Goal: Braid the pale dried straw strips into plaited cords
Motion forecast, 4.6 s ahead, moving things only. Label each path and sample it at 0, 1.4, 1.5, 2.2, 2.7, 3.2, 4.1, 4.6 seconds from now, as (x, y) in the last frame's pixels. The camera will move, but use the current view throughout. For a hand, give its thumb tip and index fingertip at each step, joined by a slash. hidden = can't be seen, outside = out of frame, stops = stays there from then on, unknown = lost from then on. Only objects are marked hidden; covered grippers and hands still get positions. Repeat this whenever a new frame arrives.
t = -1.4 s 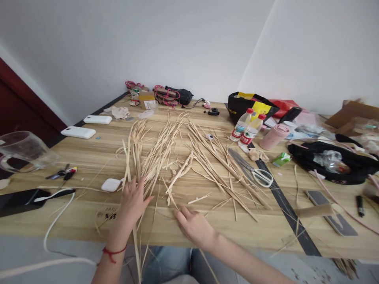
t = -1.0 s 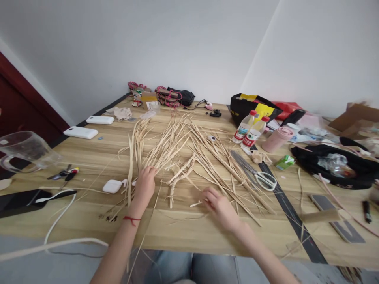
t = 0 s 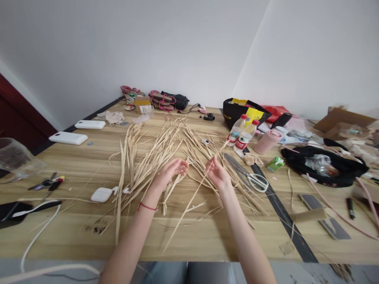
braided straw piece: (174, 183) (185, 180) (184, 177) (166, 176) (169, 177) (183, 182) (180, 196) (176, 201)
long wide straw strip: (121, 181) (121, 181) (121, 181) (121, 181) (121, 181) (121, 181) (121, 181) (126, 175)
thin straw strip: (200, 185) (209, 179) (209, 184) (198, 172) (209, 171) (220, 172) hidden hidden
left hand: (182, 162)/(188, 166) (188, 184)/(191, 176) (184, 182)/(188, 176) (169, 178)/(171, 171) (171, 181)/(173, 174) (183, 187)/(186, 183) (181, 186)/(178, 177) (130, 197)/(129, 191)
right hand: (213, 157)/(213, 159) (212, 181)/(209, 179) (212, 184)/(212, 180) (207, 192)/(205, 182) (215, 172)/(214, 171) (218, 162)/(217, 162) (223, 183)/(217, 173) (213, 237)/(199, 213)

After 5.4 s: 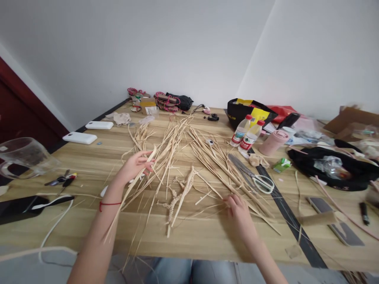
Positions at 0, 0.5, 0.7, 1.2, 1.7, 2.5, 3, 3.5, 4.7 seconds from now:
white-handled scissors: (254, 177) (254, 177) (254, 177) (254, 177) (254, 177) (254, 177) (254, 177) (254, 176) (211, 177)
long wide straw strip: (140, 174) (205, 168) (212, 163) (207, 177) (191, 172) (198, 178) (195, 175) (192, 169) (186, 167)
left hand: (154, 162)/(152, 153) (195, 176)/(194, 179) (196, 181)/(197, 181) (194, 188)/(198, 185) (190, 174)/(191, 170) (195, 181)/(195, 182) (194, 180)/(192, 180) (191, 175)/(191, 173) (187, 173)/(188, 166)
right hand: (233, 209)/(223, 202) (197, 174)/(196, 167) (200, 169)/(199, 169) (213, 167)/(214, 169) (202, 174)/(200, 170) (201, 174)/(200, 177) (211, 171)/(209, 171) (260, 182)/(261, 178) (210, 182)/(209, 173)

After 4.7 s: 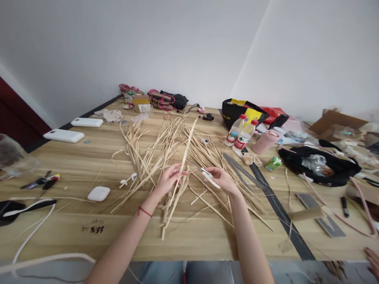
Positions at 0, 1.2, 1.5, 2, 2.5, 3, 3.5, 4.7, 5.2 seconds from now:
white-handled scissors: (207, 176) (203, 181) (203, 181) (204, 181) (205, 182) (206, 184) (205, 185) (215, 174) (217, 174)
long wide straw strip: (182, 166) (188, 168) (188, 168) (188, 169) (189, 168) (190, 168) (189, 168) (176, 142) (120, 163)
left hand: (183, 173)/(183, 165) (185, 175)/(187, 167) (186, 176)/(188, 167) (186, 176)/(189, 168) (187, 178)/(189, 169) (187, 183)/(192, 174) (187, 183)/(191, 174) (180, 171)/(178, 165) (185, 174)/(182, 173)
right hand: (206, 182)/(205, 172) (204, 188)/(202, 182) (204, 188)/(202, 183) (205, 188)/(204, 183) (205, 189)/(204, 185) (206, 190)/(204, 187) (207, 190)/(206, 187) (216, 174)/(216, 171) (208, 174)/(205, 169)

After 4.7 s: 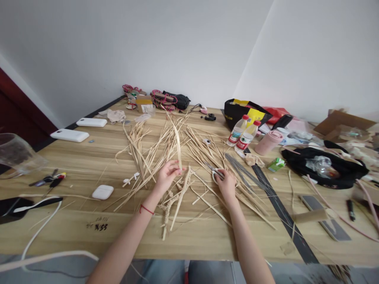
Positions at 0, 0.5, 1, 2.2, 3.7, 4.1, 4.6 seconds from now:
braided straw piece: (177, 196) (177, 196) (176, 197) (179, 196) (183, 174) (205, 181) (198, 176)
long wide straw strip: (178, 142) (123, 163) (142, 156) (153, 159) (145, 158) (146, 158) (160, 149)
left hand: (182, 170)/(179, 164) (186, 174)/(184, 173) (188, 177)/(187, 178) (187, 174)/(188, 174) (182, 169)/(184, 169) (177, 166)/(180, 165) (179, 168)/(183, 171)
right hand: (217, 174)/(218, 171) (210, 174)/(207, 168) (188, 172)/(189, 165) (193, 171)/(191, 167) (207, 164)/(207, 162) (229, 163)/(228, 160) unknown

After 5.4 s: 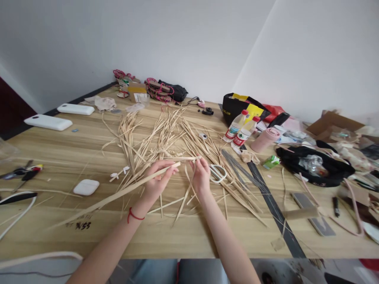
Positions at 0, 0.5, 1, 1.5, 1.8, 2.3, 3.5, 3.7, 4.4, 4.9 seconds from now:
braided straw piece: (176, 160) (170, 165) (169, 167) (171, 166) (170, 167) (169, 167) (170, 167) (169, 168) (187, 160) (202, 154)
long wide straw strip: (127, 189) (126, 179) (125, 178) (126, 180) (124, 193) (125, 182) (125, 188) (122, 195) (146, 155) (169, 144)
left hand: (174, 169)/(174, 162) (177, 167)/(175, 166) (178, 169)/(174, 167) (178, 168)/(174, 167) (179, 169)/(174, 169) (176, 167)/(175, 168) (178, 168)/(177, 169) (178, 169)/(177, 169) (174, 168)/(177, 158) (170, 165)/(172, 159)
right hand: (197, 161)/(198, 158) (186, 168)/(187, 163) (184, 171)/(185, 165) (183, 170)/(185, 164) (182, 171)/(184, 166) (183, 170)/(186, 166) (184, 170)/(185, 168) (184, 170)/(186, 168) (209, 158)/(210, 157) (224, 157)/(223, 157)

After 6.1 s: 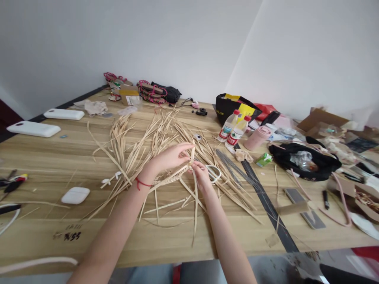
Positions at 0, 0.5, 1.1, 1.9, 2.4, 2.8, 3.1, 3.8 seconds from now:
white-handled scissors: (210, 170) (210, 170) (210, 170) (207, 169) (206, 185) (196, 187) (195, 183) (199, 181)
long wide straw strip: (192, 154) (195, 182) (214, 136) (199, 131) (199, 131) (201, 129) (200, 127) (204, 128)
left hand: (191, 158)/(197, 147) (194, 163)/(192, 147) (192, 164)/(195, 164) (186, 158)/(190, 155) (186, 157)/(191, 155) stops
right hand: (192, 165)/(193, 164) (189, 167)/(189, 165) (188, 168)/(191, 162) (214, 176)/(212, 168) (208, 194)/(206, 186) (198, 192)/(198, 193) (195, 187)/(197, 192) (200, 181)/(200, 191)

